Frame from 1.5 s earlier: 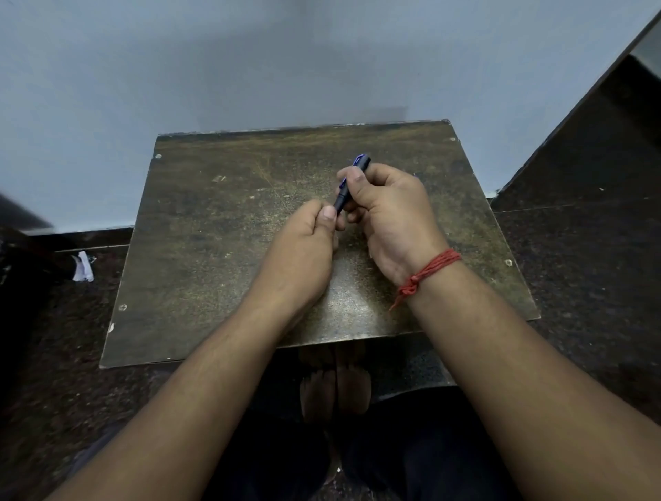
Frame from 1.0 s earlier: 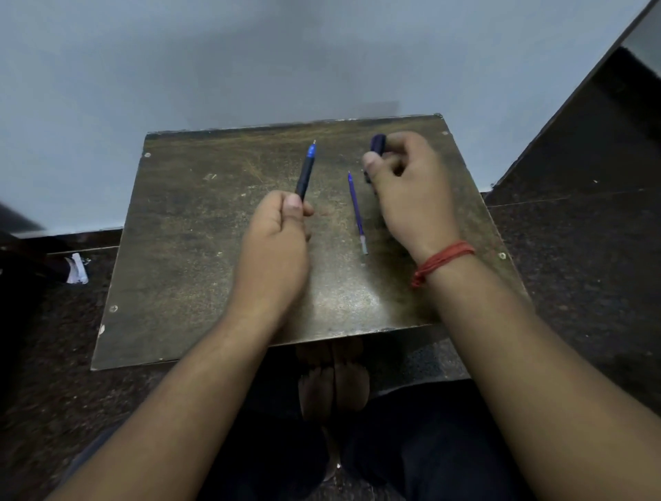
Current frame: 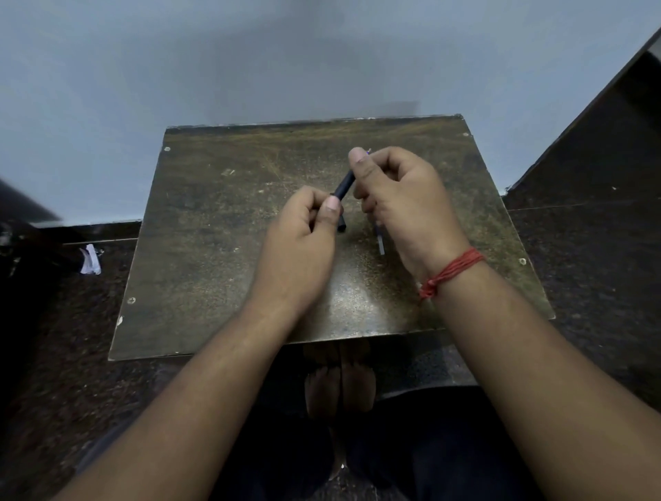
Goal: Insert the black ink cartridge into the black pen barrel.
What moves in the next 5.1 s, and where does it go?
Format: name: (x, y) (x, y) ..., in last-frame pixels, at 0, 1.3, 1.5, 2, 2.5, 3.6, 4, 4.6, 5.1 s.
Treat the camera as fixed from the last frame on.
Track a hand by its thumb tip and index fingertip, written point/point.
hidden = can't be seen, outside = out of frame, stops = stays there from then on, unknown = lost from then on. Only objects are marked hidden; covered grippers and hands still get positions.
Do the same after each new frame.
black pen grip with blue tip: (348, 180) (353, 165) (352, 169) (362, 166) stops
left hand: (333, 198)/(340, 220) (327, 196)/(350, 221) stops
right hand: (354, 152)/(358, 178) (356, 168)/(343, 158) (353, 156)/(356, 161) (369, 165)/(356, 153) (365, 162)/(355, 153) (368, 163)/(357, 154) (367, 168)/(356, 160) (369, 170)/(355, 161) (366, 165)/(356, 161)

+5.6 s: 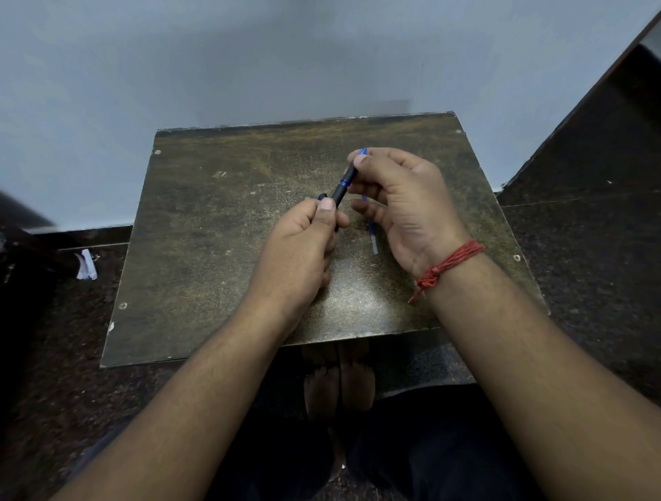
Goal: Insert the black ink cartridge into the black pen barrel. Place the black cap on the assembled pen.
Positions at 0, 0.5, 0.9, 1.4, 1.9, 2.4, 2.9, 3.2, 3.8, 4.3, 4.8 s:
black pen barrel: (337, 196) (337, 196) (341, 199) (304, 180) (292, 176) (294, 177) (332, 193) (339, 197) (333, 195) (326, 190) (326, 189)
black pen grip with blue tip: (354, 166) (356, 165) (379, 150) (374, 159) (340, 197) (344, 213) stops
blue ink refill: hidden hidden (358, 179) (315, 150) (300, 147) (303, 146) (349, 161) (429, 138) (432, 205) hidden hidden
blue ink refill: (372, 227) (372, 227) (372, 227) (372, 227) (372, 227) (372, 227) (372, 227) (372, 227) (372, 227) (372, 227) (361, 192)
left hand: (325, 200)/(346, 225) (325, 199)/(346, 225) (330, 201)/(349, 227) (294, 184)/(320, 205) (283, 181)/(308, 202) (284, 183)/(311, 202) (325, 196)/(344, 222) (331, 200)/(349, 227) (325, 198)/(344, 224) (317, 196)/(338, 219) (317, 192)/(337, 217)
right hand: (356, 162)/(350, 161) (355, 158)/(358, 161) (386, 144)/(383, 141) (374, 159)/(374, 162) (335, 188)/(345, 190) (382, 178)/(392, 186) (336, 163)/(341, 191) (453, 112)/(442, 129) (427, 170)/(435, 177) (401, 155)/(408, 163) (370, 194)/(382, 202)

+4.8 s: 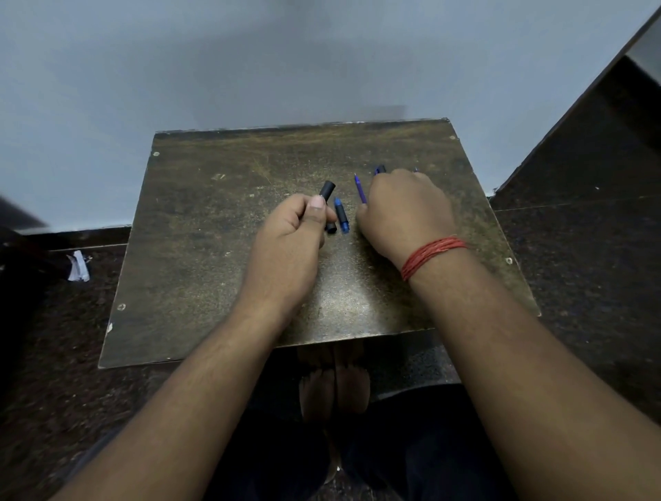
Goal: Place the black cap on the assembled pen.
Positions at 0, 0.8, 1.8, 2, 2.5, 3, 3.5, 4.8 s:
black pen barrel: (325, 192) (325, 193) (327, 198) (332, 199) (332, 199) (329, 199) (316, 192) (335, 202)
black pen grip with blue tip: (342, 215) (342, 215) (342, 215) (342, 215) (342, 215) (342, 215) (337, 206) (384, 146)
blue ink refill: (362, 196) (367, 170) (345, 166) (351, 174) (346, 180) (340, 180) (331, 167) (354, 178)
left hand: (316, 196)/(335, 220) (317, 195)/(336, 220) (320, 201)/(335, 224) (326, 203)/(340, 228) (326, 202)/(340, 225) (321, 201)/(339, 225) (310, 195)/(332, 217) (327, 205)/(341, 229)
right hand: (368, 198)/(379, 205) (366, 163)/(374, 159) (333, 180)/(336, 178) (356, 158)/(351, 172) (356, 150)/(346, 173) (350, 159)/(337, 178) (337, 204)/(345, 196) (383, 143)/(379, 142)

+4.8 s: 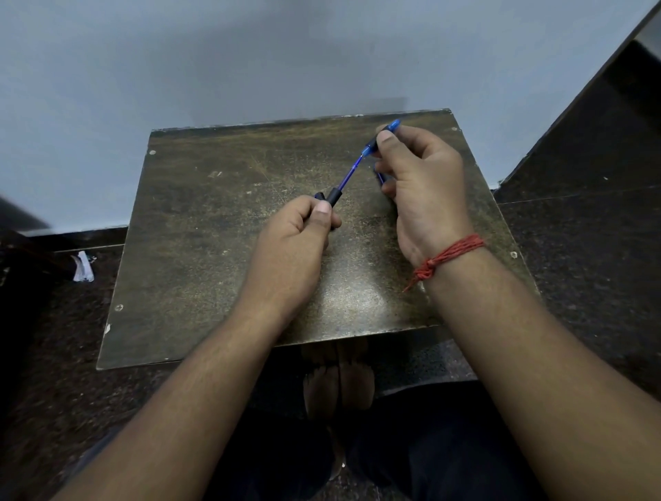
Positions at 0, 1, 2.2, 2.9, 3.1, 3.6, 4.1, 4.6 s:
black pen grip with blue tip: (381, 138) (340, 168) (346, 171) (343, 172) (343, 175) (344, 177) (343, 177) (345, 169)
right hand: (380, 136)/(377, 134) (341, 164)/(332, 168) (349, 148)/(346, 159) (347, 158)/(344, 161) (344, 151)/(354, 169) (339, 153)/(351, 174) (343, 153)/(352, 169) (354, 145)/(349, 158)

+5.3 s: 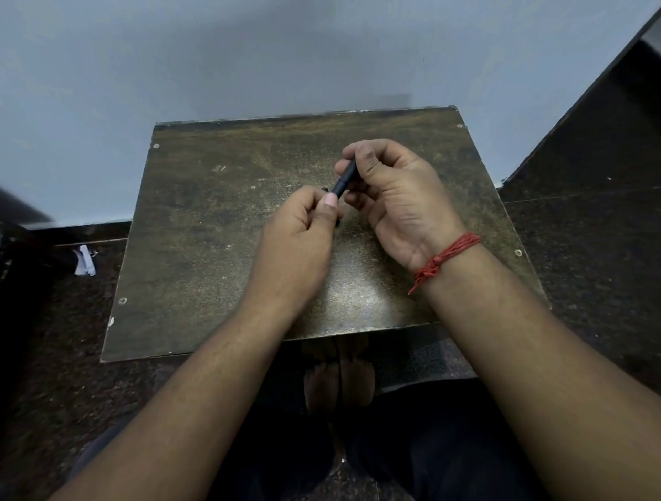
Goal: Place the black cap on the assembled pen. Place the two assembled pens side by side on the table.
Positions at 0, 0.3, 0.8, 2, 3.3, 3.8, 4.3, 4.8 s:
black pen barrel: (336, 192) (331, 194) (324, 194) (325, 196) (351, 183) (368, 179) (378, 210) (288, 200)
black pen cap: (337, 221) (337, 221) (337, 221) (393, 137) (363, 136) (367, 169) (367, 175) (285, 184)
black capped pen: hidden hidden hidden (390, 178) (390, 178) (390, 178) (390, 178) (292, 180)
left hand: (332, 193)/(343, 217) (333, 196)/(339, 210) (330, 199)/(337, 209) (328, 195)/(330, 212) (331, 187)/(338, 205) (314, 192)/(290, 166) (319, 194)/(282, 148) (254, 194)/(221, 159)
right hand: (355, 152)/(348, 158) (353, 151)/(349, 159) (349, 149)/(345, 159) (390, 135)/(402, 123) (355, 149)/(368, 120) (366, 171)/(378, 168) (376, 188)/(403, 172) (291, 210)/(300, 184)

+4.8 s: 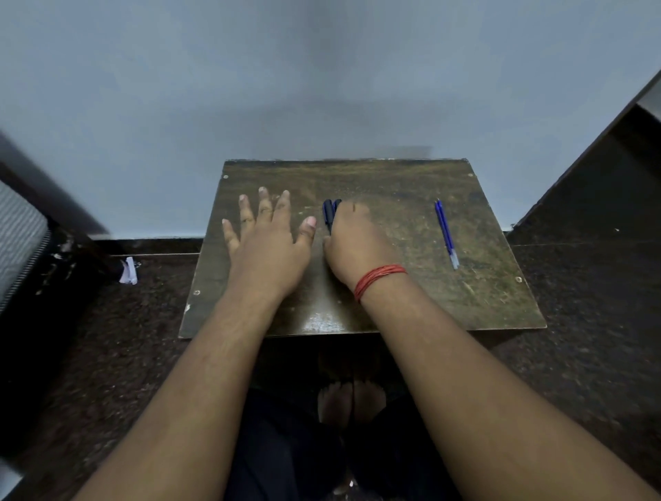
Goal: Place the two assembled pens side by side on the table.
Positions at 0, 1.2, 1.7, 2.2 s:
black pen barrel: (329, 224) (319, 234) stops
blue ink refill: (446, 234) (375, 217) (367, 217) (367, 216)
black capped pen: (337, 209) (329, 241) stops
blue ink refill: (449, 234) (377, 216) (369, 216) (369, 215)
left hand: (307, 217)/(281, 189) (325, 216)/(299, 186) (327, 218)/(302, 189) (330, 223)/(304, 192)
right hand: (331, 232)/(339, 213) (386, 226)/(385, 223) (376, 226)/(376, 223) (375, 224)/(376, 222)

